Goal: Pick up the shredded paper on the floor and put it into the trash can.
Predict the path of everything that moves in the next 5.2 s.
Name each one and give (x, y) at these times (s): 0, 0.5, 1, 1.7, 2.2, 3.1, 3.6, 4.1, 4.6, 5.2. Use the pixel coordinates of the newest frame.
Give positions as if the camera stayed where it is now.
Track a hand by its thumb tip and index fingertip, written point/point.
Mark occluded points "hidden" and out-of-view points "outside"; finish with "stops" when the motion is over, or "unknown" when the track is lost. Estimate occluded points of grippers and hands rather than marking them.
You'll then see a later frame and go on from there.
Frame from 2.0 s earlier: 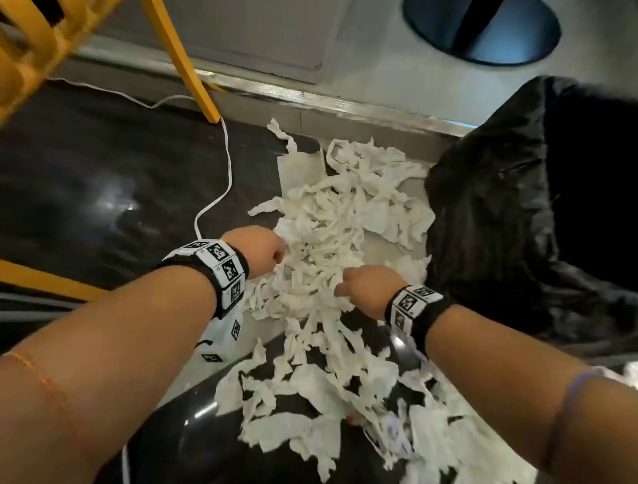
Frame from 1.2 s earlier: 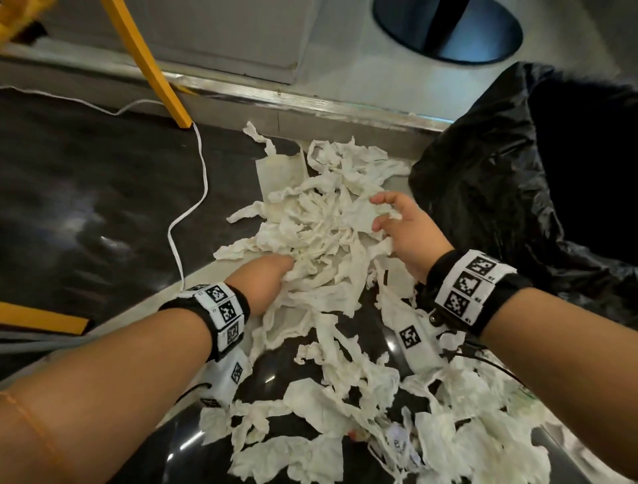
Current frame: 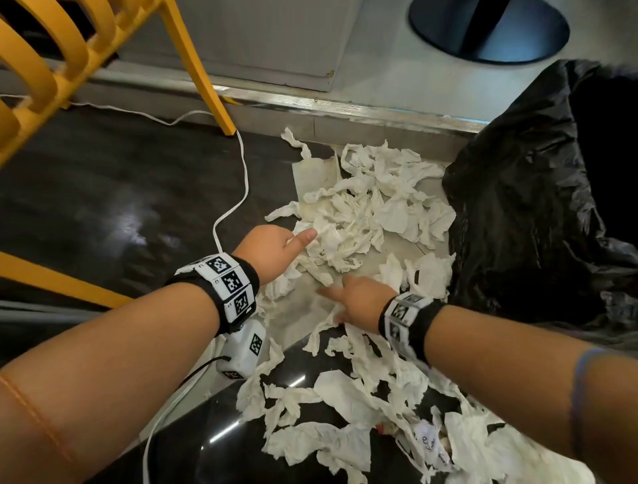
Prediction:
bunch of white shredded paper: (334, 311) (358, 233) hidden outside hidden hidden hidden hidden hidden hidden
bunch of white shredded paper: (299, 254) (295, 240) (345, 197) outside hidden hidden hidden hidden hidden hidden
bunch of white shredded paper: hidden hidden (392, 363) (392, 363) (392, 363) (376, 296) (347, 357) (353, 365) (326, 392) (364, 467)
bunch of white shredded paper: hidden hidden hidden hidden (301, 411) (293, 340) (309, 435) (310, 369) (262, 376) (255, 302)
left hand: (312, 227)/(278, 256) (290, 238)/(290, 235) (348, 188)/(334, 206) outside (344, 258)/(350, 256) (299, 343)/(296, 338) (298, 439)/(337, 424) (300, 360)/(324, 348) (267, 385)/(280, 372) (267, 327)/(270, 287)
right hand: (332, 313)/(318, 290) (366, 227)/(350, 220) outside outside (463, 226)/(451, 226) (373, 278)/(375, 273) (347, 356)/(343, 339) (375, 382)/(361, 372) (332, 395)/(319, 377) (379, 452)/(376, 449)

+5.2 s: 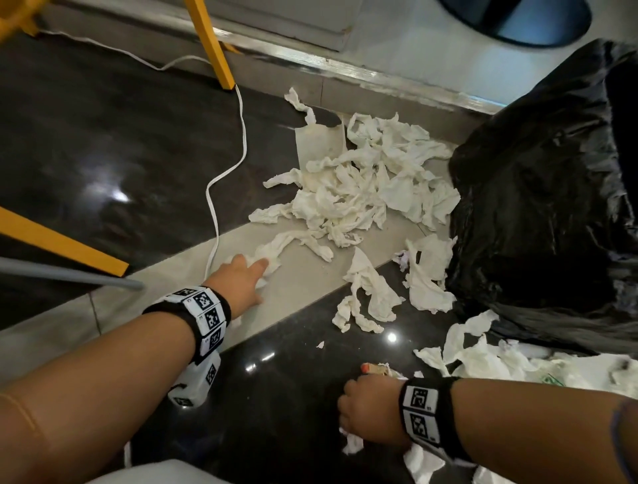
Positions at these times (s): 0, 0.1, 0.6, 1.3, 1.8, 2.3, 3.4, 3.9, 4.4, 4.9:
bunch of white shredded paper: (352, 437) (336, 399) (357, 302) outside outside outside hidden hidden hidden hidden
bunch of white shredded paper: (254, 269) (265, 267) (283, 286) (325, 267) (367, 300) outside hidden hidden hidden hidden
bunch of white shredded paper: (429, 274) (429, 274) (429, 274) (429, 274) (429, 274) (429, 274) (400, 262) (438, 178) (383, 229) (376, 272)
bunch of white shredded paper: hidden hidden (327, 214) (327, 214) (327, 214) hidden (344, 213) (342, 208) (323, 171) (289, 197)
left hand: (262, 297)/(267, 257) (251, 288)/(264, 271) (267, 278)/(267, 281) (307, 254)/(287, 265) (344, 308)/(353, 302) (616, 74)/(635, 56) (340, 217)/(351, 206) (331, 207)/(338, 206) (335, 161)/(323, 168) (293, 182)/(289, 180)
right hand: (370, 424)/(367, 421) (345, 391)/(337, 380) (370, 309)/(360, 297) outside outside outside (424, 248)/(415, 249) (424, 174)/(424, 186) (384, 198)/(399, 222) (384, 247)/(373, 248)

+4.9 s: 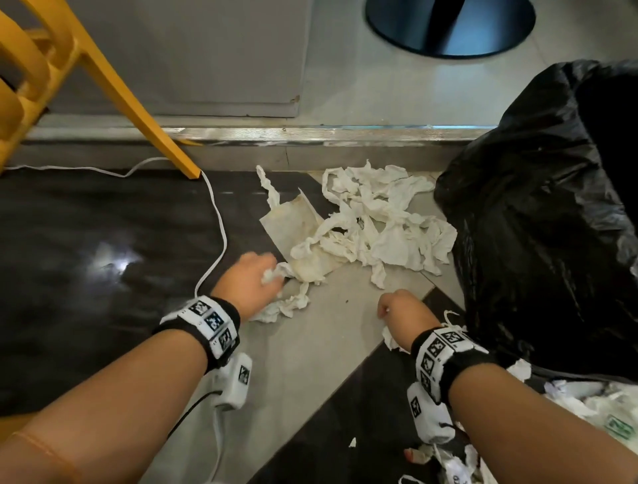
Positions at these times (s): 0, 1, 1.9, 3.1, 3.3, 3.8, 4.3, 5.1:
bunch of white shredded paper: (391, 334) outside outside hidden hidden hidden hidden hidden
bunch of white shredded paper: (279, 284) (298, 218) hidden hidden hidden hidden hidden hidden
bunch of white shredded paper: (297, 234) (297, 234) (297, 234) (315, 254) (290, 243) (290, 233) (269, 255) (338, 235)
bunch of white shredded paper: (409, 242) (409, 242) (409, 242) (409, 242) (409, 242) (401, 243) (386, 231) (481, 144)
left hand: (279, 276)/(274, 273) (315, 222)/(317, 219) (494, 164)/(502, 126) (308, 262)/(310, 271) (284, 243)/(290, 240) (289, 246)/(280, 243) (263, 254)/(263, 257) (314, 218)/(313, 218)
right hand: (392, 313)/(381, 314) outside outside (448, 131)/(441, 127) (451, 148)/(446, 142) (414, 231)/(397, 214) (387, 246)/(392, 224) (486, 174)/(494, 152)

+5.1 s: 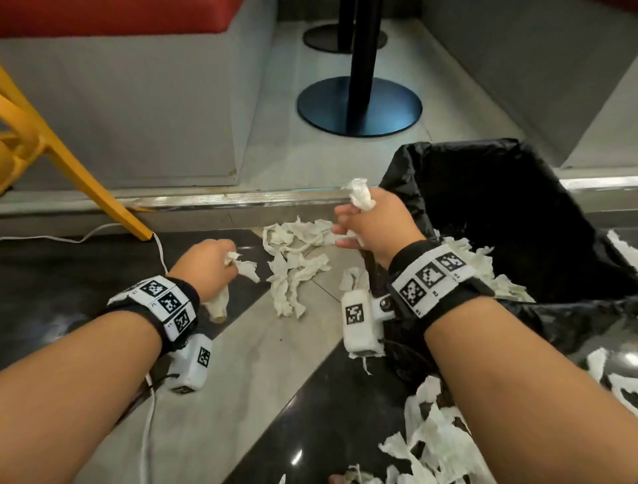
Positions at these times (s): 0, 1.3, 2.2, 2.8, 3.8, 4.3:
bunch of white shredded paper: (289, 279) (289, 279) (296, 267) (258, 277) (188, 265) (227, 272)
bunch of white shredded paper: hidden (368, 288) (337, 310) (337, 299) (291, 268) (290, 258)
left hand: (232, 263)/(231, 263) (356, 203)/(353, 191) (287, 301)/(304, 276) (259, 277)/(256, 280) (210, 264)/(199, 257) (235, 274)/(234, 265)
right hand: (343, 221)/(340, 206) (456, 112)/(444, 90) (351, 310)/(345, 297) (352, 304)/(355, 298) (303, 275)/(295, 257) (292, 264)/(297, 273)

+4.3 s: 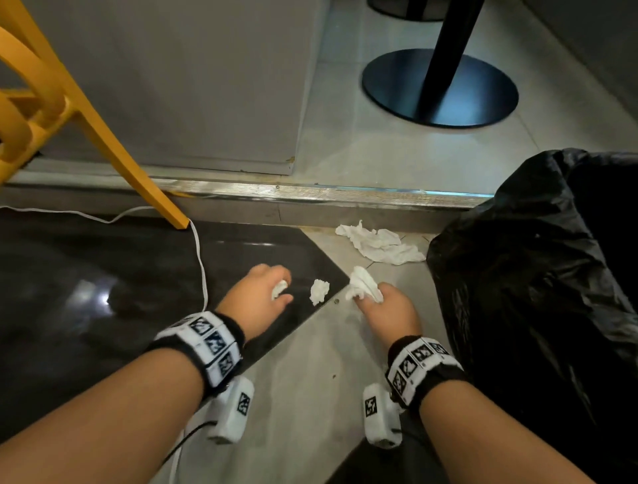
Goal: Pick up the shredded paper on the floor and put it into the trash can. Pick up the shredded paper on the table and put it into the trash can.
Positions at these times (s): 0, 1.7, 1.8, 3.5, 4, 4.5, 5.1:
bunch of white shredded paper: (279, 289) (351, 243) (437, 210) hidden hidden hidden hidden
bunch of white shredded paper: (364, 285) outside outside hidden hidden hidden hidden
small white paper scrap: (319, 291) hidden hidden (340, 269) (388, 393) (442, 211) hidden
left hand: (290, 295)/(289, 282) (366, 189)/(350, 216) (456, 126)/(419, 174) unknown
right hand: (360, 290)/(365, 301) outside outside (349, 272)/(351, 274) (387, 427)/(381, 393) (518, 250)/(489, 198) outside

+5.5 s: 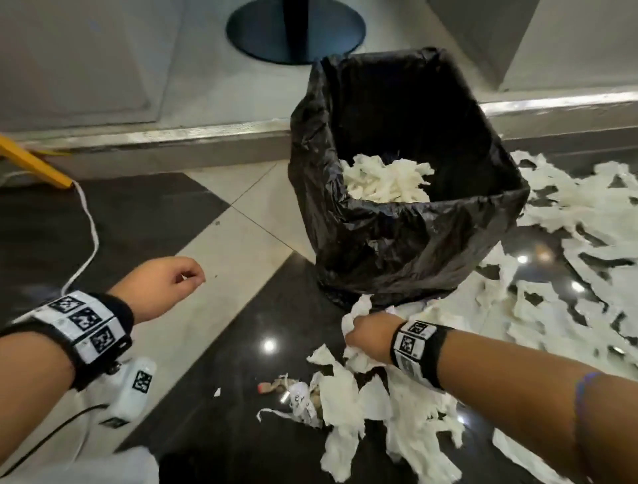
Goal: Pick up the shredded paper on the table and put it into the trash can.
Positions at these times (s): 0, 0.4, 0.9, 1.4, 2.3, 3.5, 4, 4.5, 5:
bunch of white shredded paper: (357, 324) (364, 326) (457, 321) (476, 328) (571, 185) (405, 161) stops
bunch of white shredded paper: (329, 404) (329, 404) (335, 412) (319, 372) (437, 171) hidden hidden hidden hidden
bunch of white shredded paper: hidden hidden hidden (466, 354) (466, 354) (428, 338) (509, 364) (475, 413) (459, 436)
left hand: (198, 283)/(202, 286) (145, 411)/(158, 418) (313, 444)/(360, 414) (321, 391)/(312, 384) (399, 137)/(402, 75) (248, 380)/(257, 356) (408, 451)/(446, 429) (377, 402)/(387, 402) (348, 427)/(329, 424)
right hand: (365, 345)/(355, 340) (362, 311)/(381, 327) (461, 324)/(469, 325) (475, 281)/(515, 313) outside (432, 329)/(418, 322) (470, 345)/(487, 363) (464, 401)/(442, 367) (453, 440)/(433, 418)

